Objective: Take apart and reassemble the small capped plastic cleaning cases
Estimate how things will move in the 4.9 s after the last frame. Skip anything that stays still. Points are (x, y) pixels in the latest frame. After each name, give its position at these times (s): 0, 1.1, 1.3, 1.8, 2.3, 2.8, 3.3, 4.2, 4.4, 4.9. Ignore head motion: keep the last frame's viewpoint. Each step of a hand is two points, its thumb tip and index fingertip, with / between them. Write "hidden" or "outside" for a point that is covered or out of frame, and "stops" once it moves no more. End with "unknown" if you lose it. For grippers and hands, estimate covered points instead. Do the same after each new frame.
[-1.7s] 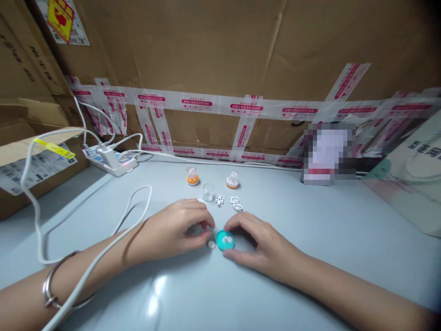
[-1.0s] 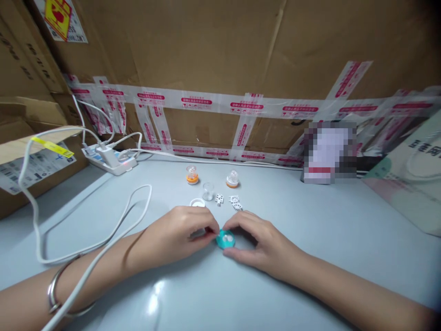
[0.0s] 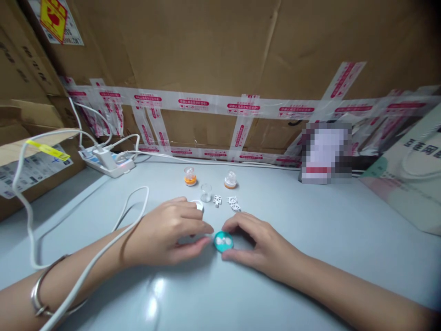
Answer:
white round cap: (197, 205) (197, 205) (197, 205) (196, 207) (212, 220) (221, 237) stops
left hand: (207, 239)/(215, 239) (209, 258)/(211, 259) (208, 234)/(211, 240) (200, 214)/(203, 205) (208, 217)/(221, 215) (216, 245)/(231, 232) (219, 246)/(229, 234) (222, 250)/(229, 234) (218, 250)/(226, 234) (216, 243)/(217, 216)
right hand: (224, 255)/(225, 237) (224, 257)/(222, 247) (224, 257)/(221, 238) (223, 258)/(220, 231) (226, 250)/(221, 232) (226, 251)/(221, 233) (227, 249)/(218, 230) (226, 251)/(218, 233) (226, 255)/(216, 233) (223, 254)/(221, 234)

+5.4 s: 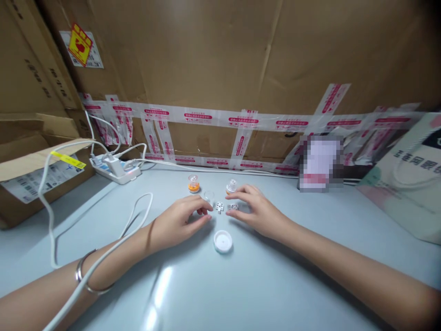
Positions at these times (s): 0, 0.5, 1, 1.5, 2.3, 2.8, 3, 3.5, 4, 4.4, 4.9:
white lens holder stem: (220, 207) (218, 211) (224, 220) (216, 214) (212, 208) (218, 220) (219, 224) (220, 226) (221, 224) (219, 224) (221, 219)
white perforated lens basket cover: (233, 207) (233, 207) (233, 207) (233, 207) (232, 212) (224, 220) (222, 221) (222, 223) (223, 219) (222, 220) (223, 216)
left hand: (210, 216)/(214, 214) (210, 218)/(215, 218) (223, 230)/(225, 230) (217, 218)/(214, 214) (217, 215)/(215, 221) (221, 229)/(225, 240) (221, 231)/(224, 244) (221, 232)/(221, 245) (222, 230)/(223, 234) (220, 231)/(222, 222) (221, 226)/(223, 217)
right hand: (227, 211)/(224, 198) (223, 212)/(219, 212) (230, 223)/(222, 225) (242, 202)/(235, 201) (233, 219)/(234, 215) (225, 224)/(229, 217) (223, 224)/(227, 219) (222, 225)/(228, 219) (224, 220)/(220, 215) (223, 222)/(220, 217) (222, 224)/(221, 215)

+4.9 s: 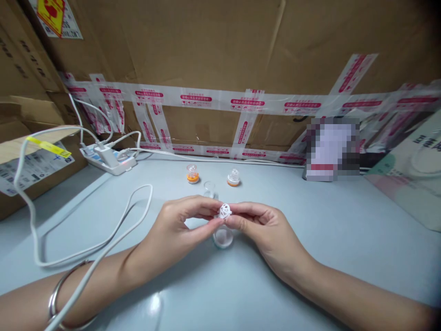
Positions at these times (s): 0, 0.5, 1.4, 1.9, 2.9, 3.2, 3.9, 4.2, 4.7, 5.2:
white lens holder stem: (224, 213) (222, 215) (226, 218) (224, 223) (219, 209) (222, 210) (223, 228) (221, 228) (226, 218) (225, 212)
white perforated lens basket cover: (225, 210) (223, 211) (227, 215) (227, 219) (218, 209) (221, 210) (226, 225) (223, 225) (224, 218) (225, 211)
white perforated lens basket cover: (238, 205) (238, 205) (238, 205) (238, 205) (226, 208) (226, 211) (226, 214) (225, 215) (228, 215) (229, 211)
left hand: (224, 221)/(225, 210) (223, 223)/(222, 211) (223, 220)/(224, 219) (222, 221)/(225, 233) (216, 212)/(218, 216) (218, 213)/(219, 217) (230, 218)/(221, 218) (225, 218)/(218, 220) (219, 223)/(229, 216) (218, 219)/(226, 208)
right hand: (225, 219)/(223, 208) (225, 221)/(226, 211) (225, 221)/(226, 220) (224, 223)/(223, 223) (234, 213)/(227, 214) (226, 225)/(224, 217) (231, 227)/(220, 225) (228, 231)/(220, 224) (225, 221)/(219, 213) (228, 223)/(224, 200)

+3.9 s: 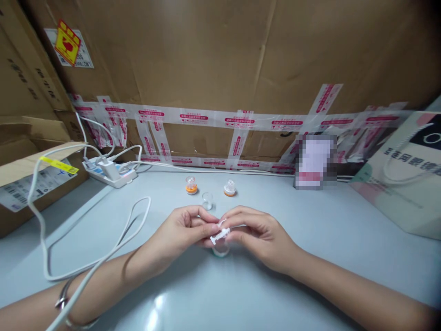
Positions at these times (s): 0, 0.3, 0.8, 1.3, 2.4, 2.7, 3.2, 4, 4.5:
white lens holder stem: (220, 236) (218, 236) (222, 227) (222, 222) (225, 227) (224, 227) (225, 228) (226, 233) (226, 229)
white perforated lens basket cover: (222, 234) (220, 233) (221, 227) (222, 221) hidden hidden hidden hidden hidden
white perforated lens basket cover: (222, 223) (221, 224) (224, 225) (225, 220) (226, 225) (226, 224) (226, 226) (228, 230) (228, 226)
left hand: (225, 227)/(218, 227) (221, 227)/(215, 229) (216, 232)/(225, 225) (215, 229)/(222, 218) (219, 236)/(221, 235) (218, 234)/(219, 234) (216, 233)/(218, 236) (221, 242)/(223, 243) (227, 240)/(227, 241)
right hand: (226, 236)/(217, 233) (224, 238)/(217, 233) (222, 230)/(216, 223) (224, 231)/(220, 211) (225, 230)/(226, 218) (226, 232)/(226, 217) (226, 237)/(226, 216) (227, 238)/(228, 229) (226, 230)/(226, 229)

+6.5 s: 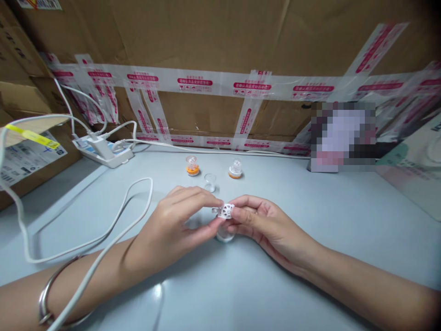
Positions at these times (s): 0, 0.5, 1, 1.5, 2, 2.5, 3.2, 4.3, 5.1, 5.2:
white lens holder stem: (223, 211) (226, 212) (226, 212) (234, 207) (227, 224) (227, 227) (225, 229) (225, 226) stops
white perforated lens basket cover: (227, 211) (228, 210) (228, 210) (236, 204) (228, 221) (228, 225) (226, 227) stops
left hand: (222, 218)/(225, 209) (224, 211)/(225, 212) (224, 209)/(225, 215) (226, 244)/(231, 219) (226, 243)/(227, 226) (225, 245)/(227, 227) (226, 243)/(225, 225) (225, 241)/(228, 221) (224, 239)/(232, 223) (223, 238)/(232, 222)
right hand: (230, 210)/(228, 209) (229, 212)/(227, 210) (228, 216)/(226, 211) (234, 204)/(225, 201) (230, 222)/(220, 218) (230, 228)/(221, 226) (230, 233)/(218, 234) (229, 250)/(228, 223) (229, 245)/(222, 225) (230, 246)/(221, 224)

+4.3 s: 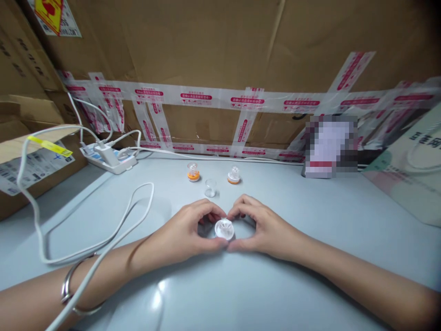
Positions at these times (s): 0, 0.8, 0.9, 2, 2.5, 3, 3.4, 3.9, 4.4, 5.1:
white lens holder stem: (224, 227) (224, 228) (223, 227) (227, 225) (225, 226) (224, 226) (224, 218) stops
clear plastic cup: (210, 188) (210, 188) (210, 188) (210, 188) (211, 188) (216, 198) (225, 217) stops
left hand: (224, 241)/(227, 223) (223, 239)/(231, 224) (222, 238)/(230, 223) (223, 226)/(223, 230) (214, 196)/(224, 175) (216, 203)/(220, 181) (226, 228)/(232, 213) (225, 227)/(227, 215) (224, 224)/(229, 219) (224, 220)/(236, 209)
right hand: (228, 250)/(227, 225) (228, 245)/(221, 227) (229, 246)/(220, 226) (227, 242)/(221, 228) (229, 240)/(222, 228) (228, 241)/(222, 230) (226, 235)/(221, 228) stops

